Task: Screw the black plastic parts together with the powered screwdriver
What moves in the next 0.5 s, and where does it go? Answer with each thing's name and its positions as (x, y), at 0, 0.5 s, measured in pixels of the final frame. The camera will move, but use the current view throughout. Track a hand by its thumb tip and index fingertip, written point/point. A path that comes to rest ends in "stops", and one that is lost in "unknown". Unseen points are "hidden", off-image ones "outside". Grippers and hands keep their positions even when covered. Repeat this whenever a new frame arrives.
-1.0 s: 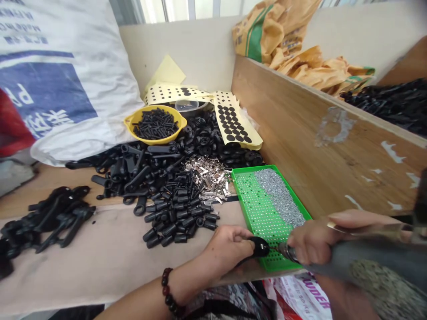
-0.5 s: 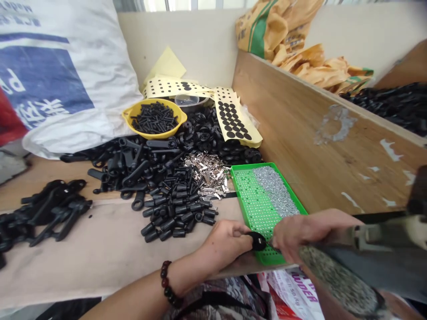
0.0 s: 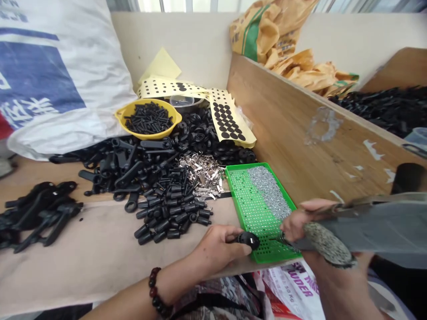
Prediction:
right hand: (351, 224)/(311, 206) (336, 226)/(307, 213)

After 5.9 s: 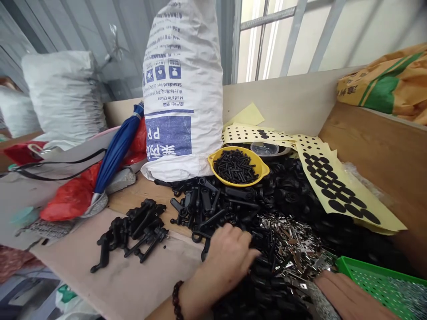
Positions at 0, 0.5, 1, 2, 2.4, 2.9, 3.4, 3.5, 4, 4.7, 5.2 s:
black plastic part with round head: hidden hidden (285, 268) (291, 269) (294, 277) (313, 293) (299, 294) (303, 295) (301, 301) (309, 303) (317, 307)
small silver metal strip: hidden hidden hidden (320, 283) (319, 289) (313, 295) (312, 295) (314, 297) (322, 313) hidden hidden
left hand: (258, 255)/(251, 254) (232, 233)/(240, 230) (283, 266)/(283, 251) (287, 256)/(299, 269) (301, 268)/(300, 272) (330, 308)/(319, 287) (311, 301)/(302, 291) (316, 312)/(308, 291) outside/(295, 286) outside/(321, 297) outside/(318, 305)

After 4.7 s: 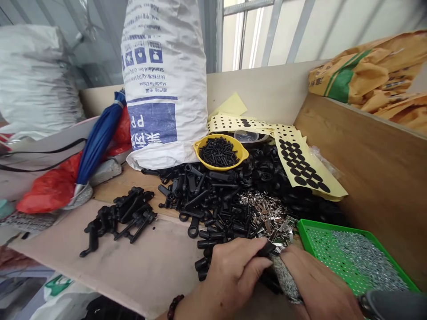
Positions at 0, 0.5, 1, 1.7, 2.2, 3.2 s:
black plastic part with round head: (266, 250) (272, 251) (287, 278) (289, 312) outside outside
small silver metal strip: hidden hidden (283, 276) (287, 311) outside outside
left hand: (269, 261)/(275, 244) (272, 262)/(273, 251) (289, 284)/(288, 271) (297, 319)/(295, 311) outside outside/(283, 315)
right hand: (284, 275)/(282, 282) (287, 279)/(275, 275) (308, 293)/(281, 267) outside/(280, 298) outside/(272, 313) outside

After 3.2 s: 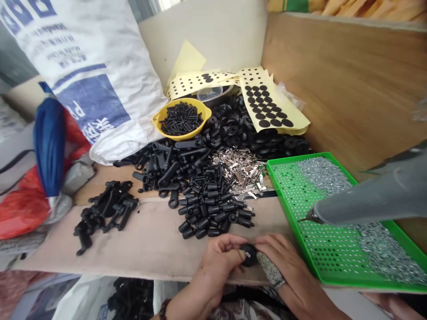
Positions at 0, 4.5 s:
black plastic part with round head: (248, 255) (250, 245)
left hand: (249, 256)/(248, 245) (240, 241)/(259, 243)
right hand: (277, 273)/(252, 254) (268, 262)/(270, 266)

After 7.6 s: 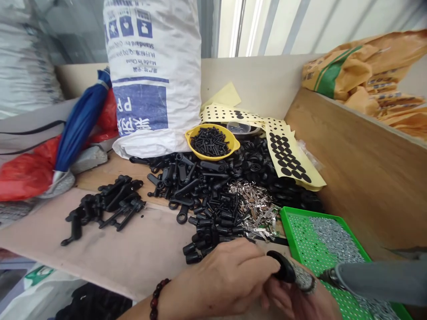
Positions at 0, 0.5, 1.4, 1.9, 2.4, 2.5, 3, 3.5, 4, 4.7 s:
black plastic part with round head: (282, 267) (276, 261) (272, 255) (270, 260) (272, 261) (271, 259) (272, 259) (275, 263) (274, 259) (280, 261)
left hand: (264, 276)/(281, 276) (264, 272)/(277, 271) (254, 258)/(271, 259) (258, 259)/(269, 262) (261, 264)/(272, 264) (261, 258)/(274, 260) (267, 257)/(268, 258) (262, 266)/(271, 266) (266, 254)/(274, 255) (273, 262)/(279, 261)
right hand: (283, 259)/(281, 293) (278, 256)/(283, 293) (274, 252)/(278, 284) (272, 256)/(272, 283) (272, 257)/(277, 282) (274, 258)/(278, 282) (275, 258)/(267, 281) (271, 260)/(270, 291) (273, 258)/(267, 280) (278, 259)/(279, 290)

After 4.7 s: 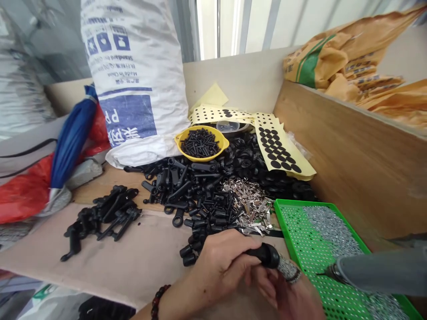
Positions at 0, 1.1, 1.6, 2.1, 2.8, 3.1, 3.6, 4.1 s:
black plastic part with round head: (268, 255) (266, 255) (260, 252) (251, 248) (245, 243) (243, 237) (245, 238) (252, 245)
left hand: (258, 257)/(265, 255) (257, 258)/(264, 257) (251, 255)/(254, 251) (243, 256)/(249, 243) (229, 249)/(243, 245) (233, 247)/(239, 246) (238, 241)/(240, 235) (238, 246)/(244, 252)
right hand: (266, 254)/(270, 284) (266, 248)/(266, 280) (263, 249)/(266, 279) (254, 244)/(250, 267) (246, 241)/(244, 274) unknown

